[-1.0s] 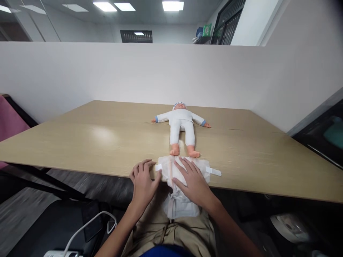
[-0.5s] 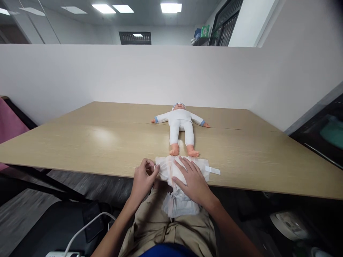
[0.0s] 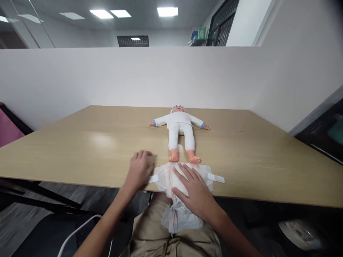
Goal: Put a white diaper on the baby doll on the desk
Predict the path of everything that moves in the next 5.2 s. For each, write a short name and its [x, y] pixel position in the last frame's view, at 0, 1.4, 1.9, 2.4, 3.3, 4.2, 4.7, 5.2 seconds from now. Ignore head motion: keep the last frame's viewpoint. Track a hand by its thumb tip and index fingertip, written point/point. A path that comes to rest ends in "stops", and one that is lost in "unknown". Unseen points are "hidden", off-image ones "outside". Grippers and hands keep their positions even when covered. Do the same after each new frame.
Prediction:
baby doll in white outfit: [180, 124] [172, 110] [175, 111] [177, 120] [177, 121] [176, 128] stops
white diaper: [181, 194] hidden [180, 143] [179, 143] [179, 143] [177, 138] [177, 126] [176, 136]
left hand: [152, 162]/[153, 156] [187, 108]/[189, 102] [188, 118]/[191, 112] [173, 139]/[178, 130] [159, 145]/[172, 141] [169, 132]/[170, 135] [171, 113]/[170, 115] [169, 119]/[170, 123]

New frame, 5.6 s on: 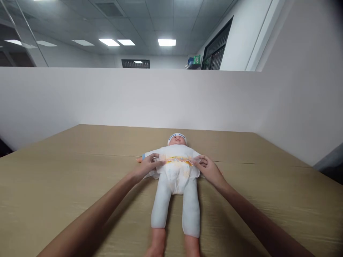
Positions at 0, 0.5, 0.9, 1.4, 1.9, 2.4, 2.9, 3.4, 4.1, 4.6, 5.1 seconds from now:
white diaper: [176, 173] [175, 174] [178, 174] [177, 181] [178, 180] [178, 181] [176, 175] [175, 180] [178, 181] [176, 174] [179, 177]
left hand: [167, 163]/[163, 159] [163, 165]/[159, 160] [171, 155]/[173, 152] [195, 172]/[192, 161] [193, 173]/[190, 160] [194, 172]/[191, 156] [156, 162]/[156, 160] [153, 172]/[145, 176] [167, 156]/[165, 157] [172, 177]/[169, 180] [179, 194]/[168, 195]
right hand: [192, 160]/[195, 160] [184, 175]/[181, 159] [202, 171]/[203, 172] [203, 171]/[209, 180] [188, 158]/[191, 166] [194, 174]/[189, 165] [193, 173]/[186, 163] [164, 166]/[170, 162] [171, 158]/[175, 164] [177, 179]/[178, 180] [185, 191]/[186, 195]

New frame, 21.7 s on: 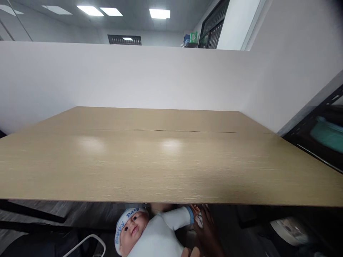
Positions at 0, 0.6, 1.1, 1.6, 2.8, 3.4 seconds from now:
baby doll in white outfit: [159, 245] [159, 252] outside outside [177, 172] [171, 139]
left hand: [138, 235]/[151, 220] [163, 239]/[178, 227] outside/[161, 232] unknown
right hand: [194, 220]/[191, 205] [189, 231]/[181, 204] [161, 251]/[152, 235] [219, 229]/[210, 205] [202, 160]/[204, 156] [193, 135]/[195, 131]

